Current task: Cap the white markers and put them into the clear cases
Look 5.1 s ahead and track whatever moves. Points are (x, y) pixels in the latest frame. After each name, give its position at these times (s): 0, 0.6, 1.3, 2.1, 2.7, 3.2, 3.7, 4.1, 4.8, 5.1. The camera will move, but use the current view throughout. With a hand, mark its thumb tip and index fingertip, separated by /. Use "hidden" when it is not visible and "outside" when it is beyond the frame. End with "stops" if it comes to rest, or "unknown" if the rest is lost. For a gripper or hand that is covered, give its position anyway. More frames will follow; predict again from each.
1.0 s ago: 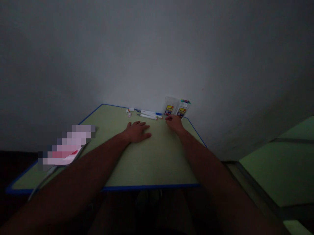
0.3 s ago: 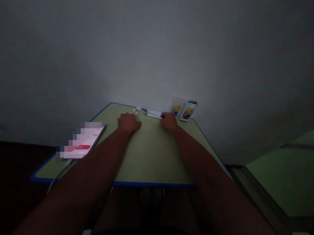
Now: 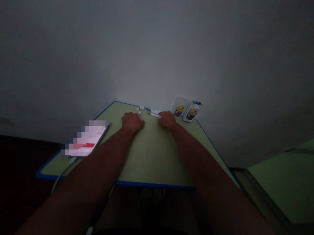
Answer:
white marker with red end: (156, 116) (160, 122) (174, 126) stops
white cap with red tip: (140, 112) (140, 112) (140, 112) (138, 110) (145, 114) (151, 118) (153, 120) (155, 121) (157, 123) (157, 123)
left hand: (143, 121)/(136, 117) (143, 121)/(137, 118) (142, 120)/(135, 114) (142, 110)/(139, 109) (142, 118)/(143, 116) (153, 116)/(153, 117) unknown
right hand: (160, 119)/(159, 116) (165, 125)/(163, 124) (170, 128)/(170, 128) stops

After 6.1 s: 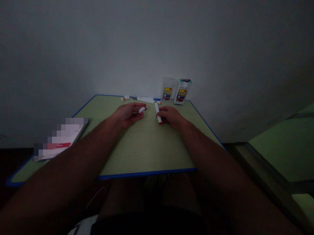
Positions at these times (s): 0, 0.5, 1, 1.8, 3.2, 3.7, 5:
left hand: (142, 111)/(144, 104) (141, 110)/(141, 104) (144, 114)/(142, 110) (140, 111)/(138, 109) (138, 108)/(137, 106) (139, 108)/(138, 107) (142, 110)/(142, 109)
right hand: (157, 115)/(157, 112) (157, 115)/(157, 112) (156, 113)/(158, 111) (159, 112)/(158, 111) (162, 110)/(163, 109) stops

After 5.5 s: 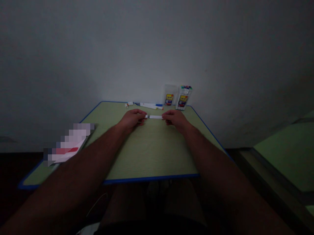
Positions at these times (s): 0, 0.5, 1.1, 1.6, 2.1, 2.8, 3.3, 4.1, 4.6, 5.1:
right hand: (162, 117)/(163, 117) (162, 117)/(164, 116) (161, 118)/(164, 117) (160, 118)/(164, 118) (161, 118)/(164, 117) (164, 117)/(164, 113) stops

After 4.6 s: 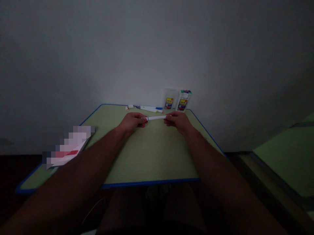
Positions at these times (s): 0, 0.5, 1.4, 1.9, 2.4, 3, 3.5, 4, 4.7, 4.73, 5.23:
white marker with red end: (158, 117) (157, 117) (157, 117) (158, 117) (160, 120) (158, 120) (156, 120) (165, 121) (168, 121) (168, 121) (172, 100)
white cap with red tip: (146, 119) (146, 119) (145, 118) (147, 116) (151, 118) (151, 117) (149, 118) (159, 108) (173, 108) (173, 108) (184, 91)
left hand: (148, 120)/(147, 119) (148, 120)/(147, 120) (149, 119)/(148, 118) (151, 118)/(150, 116) (155, 120)/(155, 117) (155, 119)/(154, 117) (150, 115)/(148, 117) (149, 120)/(147, 115) (147, 125)/(145, 119) stops
right hand: (165, 117)/(167, 116) (165, 118)/(166, 117) (165, 116)/(167, 115) (164, 120)/(164, 116) (158, 123)/(157, 119) (158, 122)/(156, 120) (158, 121)/(154, 121) (161, 118)/(162, 117) (168, 116)/(171, 105) (168, 116)/(171, 105) (182, 90)/(185, 88)

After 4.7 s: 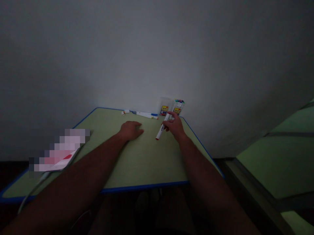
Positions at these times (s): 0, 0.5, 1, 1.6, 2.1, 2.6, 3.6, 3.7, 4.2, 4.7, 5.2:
white marker with red end: (162, 127) (167, 108) (173, 88) (168, 100) hidden hidden hidden hidden (160, 106) stops
white cap with red tip: (168, 116) (178, 101) (182, 81) hidden hidden hidden hidden hidden (162, 98) stops
left hand: (143, 130)/(141, 125) (144, 129)/(142, 124) (147, 129)/(144, 124) (147, 130)/(144, 124) (146, 130)/(144, 125) (147, 130)/(144, 125) (147, 130)/(144, 124) (146, 129)/(144, 124) (138, 125)/(135, 124) stops
right hand: (163, 122)/(166, 113) (176, 100)/(179, 99) (182, 76)/(182, 75) (173, 88)/(174, 86) unknown

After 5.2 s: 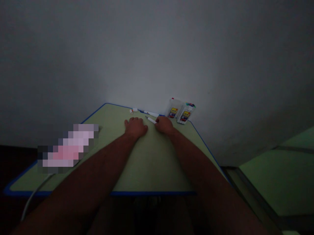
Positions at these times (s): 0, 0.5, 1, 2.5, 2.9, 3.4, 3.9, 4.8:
white marker with yellow end: (154, 122) (168, 127) (166, 129) (166, 132) (166, 132) (167, 130) stops
white cap with yellow tip: (131, 111) (131, 111) (131, 111) (132, 112) (138, 117) (147, 122) (150, 126) (150, 126)
left hand: (146, 126)/(143, 123) (146, 126)/(142, 122) (145, 126)/(140, 121) (131, 117)/(131, 115) (137, 118)/(138, 117) (146, 122)/(148, 120) (150, 126)/(151, 123) (151, 125)/(152, 123)
right hand: (157, 124)/(156, 123) (165, 126)/(164, 126) (164, 129)/(162, 125) (163, 130)/(163, 128) (163, 130)/(164, 128) (163, 128)/(164, 125) (163, 127)/(164, 125) (164, 126)/(166, 124)

